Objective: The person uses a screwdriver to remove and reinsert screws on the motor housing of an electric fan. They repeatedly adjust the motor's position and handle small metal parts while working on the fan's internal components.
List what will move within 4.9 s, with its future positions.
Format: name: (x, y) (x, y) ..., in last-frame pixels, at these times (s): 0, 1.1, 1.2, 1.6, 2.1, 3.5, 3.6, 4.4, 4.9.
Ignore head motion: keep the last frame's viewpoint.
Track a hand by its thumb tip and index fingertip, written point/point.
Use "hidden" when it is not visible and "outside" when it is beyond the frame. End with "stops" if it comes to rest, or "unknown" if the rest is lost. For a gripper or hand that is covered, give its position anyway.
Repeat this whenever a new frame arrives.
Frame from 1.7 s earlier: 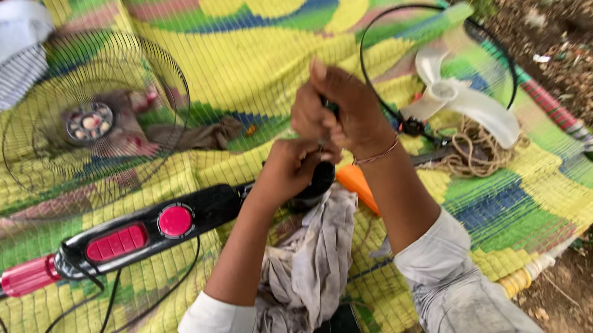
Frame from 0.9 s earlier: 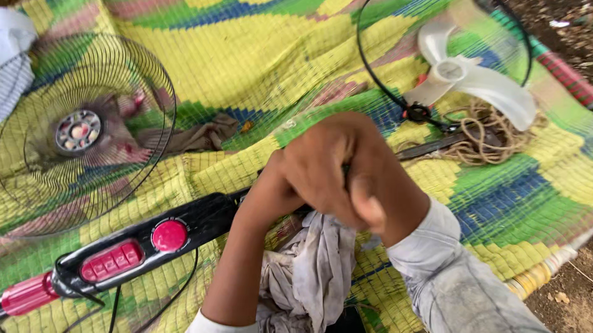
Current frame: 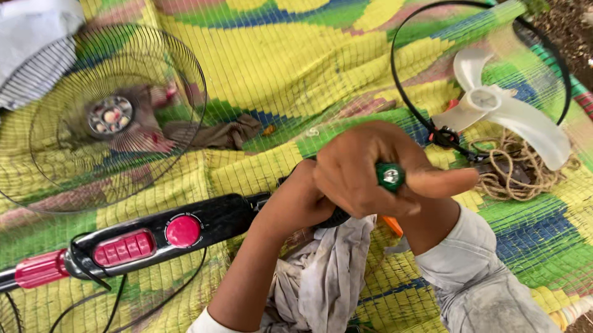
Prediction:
green-handled screwdriver: (388, 177) (392, 146) (401, 158) (367, 155) (340, 165) (368, 188) (367, 186) (367, 183) (362, 184)
black fan motor with pink-buttoned stand: (329, 208) (337, 210) (337, 202) (338, 202) (331, 204) (316, 196) stops
left hand: (334, 201)/(344, 193) (348, 186)/(351, 171) (354, 189)/(355, 174) (339, 186)/(345, 175) (339, 182)/(332, 179) (320, 170)/(325, 161) stops
right hand: (451, 182)/(415, 214) (365, 137)/(368, 144) (417, 156)/(384, 145) (379, 181)/(366, 197) (325, 112)/(334, 140) (389, 162)/(382, 163) (389, 164)/(380, 166) (391, 159)/(374, 160) (380, 161)/(367, 162)

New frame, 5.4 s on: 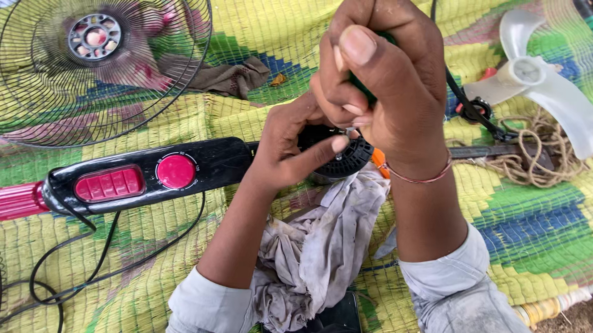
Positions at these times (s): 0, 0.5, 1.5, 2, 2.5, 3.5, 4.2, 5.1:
green-handled screwdriver: (364, 88) (381, 63) (372, 87) (368, 97) (369, 121) (394, 134) (400, 126) (375, 117)
black fan motor with pink-buttoned stand: (338, 153) (339, 153) (324, 170) (326, 159) (323, 159) (335, 155) (333, 151) (334, 166)
left hand: (347, 139)/(353, 105) (349, 147)/(346, 132) (319, 157)/(321, 132) (331, 146)/(342, 138) (326, 152)/(336, 140) (338, 150)/(349, 139) stops
right hand: (368, 36)/(353, 72) (382, 78)/(369, 97) (325, 82)/(334, 143) (377, 84)/(354, 101) (392, 131)/(347, 117) (393, 142)/(401, 98) (355, 121)/(423, 89) (364, 110)/(396, 75)

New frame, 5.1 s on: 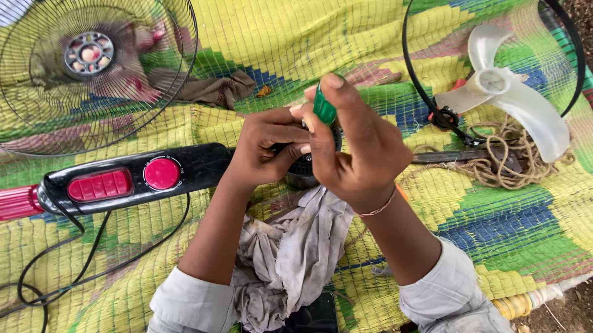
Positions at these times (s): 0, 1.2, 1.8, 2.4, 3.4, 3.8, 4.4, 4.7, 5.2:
green-handled screwdriver: (323, 109) (352, 144) (429, 123) (477, 134) (461, 137) (450, 138) (448, 139) (445, 140) (441, 137)
black fan motor with pink-buttoned stand: (308, 162) (305, 131) (305, 132) (310, 139) (280, 126) (288, 152) (288, 153) (287, 156) (290, 174)
orange plastic case: (401, 193) (375, 187) (429, 177) stops
left hand: (312, 148)/(318, 135) (305, 132)/(300, 103) (303, 123)/(297, 98) (319, 169)/(295, 107) (294, 155)/(267, 100) (283, 198)/(280, 85) (263, 199)/(272, 114) (261, 206)/(271, 109) (276, 219)/(290, 126)
right hand: (318, 105)/(333, 73) (349, 163)/(356, 150) (419, 137)/(427, 110) (461, 135)/(471, 134) (446, 137)/(458, 138) (435, 137)/(450, 137) (434, 141)/(444, 131) (430, 141)/(440, 131) (428, 138)/(437, 131)

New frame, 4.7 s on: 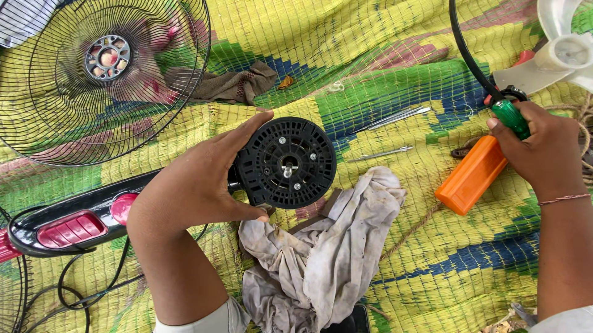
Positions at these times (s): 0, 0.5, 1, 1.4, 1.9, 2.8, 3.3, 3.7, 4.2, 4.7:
green-handled screwdriver: (510, 118) (505, 115) (391, 159) (361, 161) (461, 124) (529, 120) (567, 114) (504, 147) (484, 169) (439, 195)
black fan motor with pink-buttoned stand: (287, 162) (292, 184) (292, 180) (320, 180) (383, 155) (369, 165) (362, 123) (338, 113) (317, 98) (320, 93)
left hand: (260, 221)/(265, 106) (275, 238)/(291, 124) (270, 227)/(272, 133) (306, 248)/(300, 124) (355, 220)/(409, 132) (371, 184)/(348, 86) (348, 180)/(324, 83) (317, 178)/(299, 73) (279, 141)/(286, 55) (278, 124)/(280, 54)
right hand: (487, 121)/(503, 106) (484, 118)/(499, 106) (375, 174)/(378, 172) (362, 164)/(342, 171) (452, 140)/(421, 109) (563, 100)/(531, 90) (590, 90)/(559, 85) (465, 139)/(470, 136) (445, 169)/(453, 163) (417, 197)/(421, 181)

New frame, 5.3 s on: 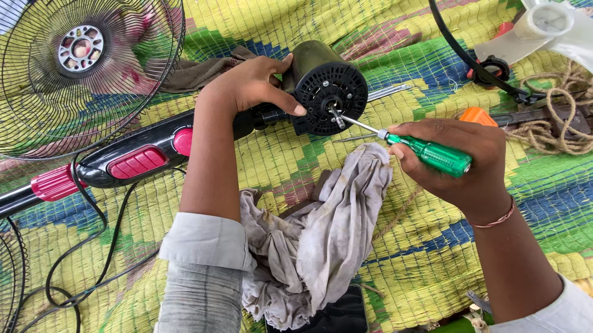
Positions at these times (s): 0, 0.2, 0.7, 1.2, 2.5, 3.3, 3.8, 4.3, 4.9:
green-handled screwdriver: (412, 148) (408, 149) (413, 151) (414, 142) (412, 172) (438, 214) stops
black fan motor with pink-buttoned stand: (326, 88) (325, 87) (325, 88) (327, 91) (329, 92) (322, 89) (313, 85) stops
thin metal screwdriver bit: (354, 138) (354, 138) (354, 138) (354, 138) (354, 138) (354, 138) (374, 124) (354, 126) (346, 130)
left hand: (292, 119)/(286, 54) (291, 117)/(286, 54) (294, 119)/(288, 53) (298, 127)/(289, 55) (303, 133)/(293, 59) (289, 126)/(286, 56) (280, 113)/(281, 49) (281, 122)/(280, 50) (285, 126)/(279, 50)
right hand: (395, 145)/(397, 129) (390, 149)/(392, 133) (392, 147)/(389, 134) (392, 135)/(380, 132) (401, 164)/(386, 152) (424, 140)/(427, 127) (389, 132)/(394, 125) (381, 152)/(370, 135) (377, 156)/(362, 137)

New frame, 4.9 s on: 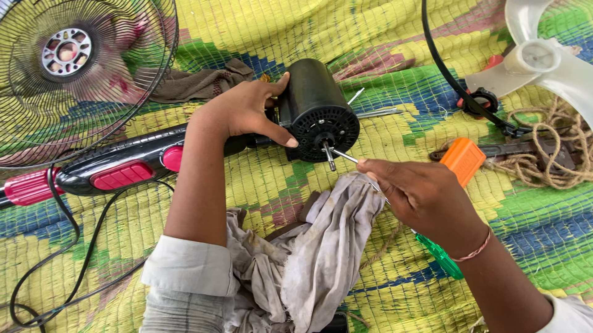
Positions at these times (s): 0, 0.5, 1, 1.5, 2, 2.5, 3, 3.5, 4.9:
thin metal screwdriver bit: (350, 159) (336, 173) (336, 179) (341, 193) (344, 182) (348, 176) (345, 176) (333, 175) (339, 183)
left hand: (285, 148)/(281, 73) (284, 151)/(282, 77) (288, 157)/(286, 83) (292, 154)/(288, 82) (286, 157)/(285, 82) (286, 157)/(283, 86) (297, 163)/(284, 82) (308, 161)/(283, 79) (300, 94)/(278, 73)
right hand: (377, 183)/(363, 165) (351, 206)/(346, 181) (344, 212)/(342, 189) (334, 224)/(334, 205) (349, 210)/(344, 192) (362, 194)/(353, 175) (344, 188)/(355, 208) (323, 189)/(319, 180) (326, 191)/(325, 185)

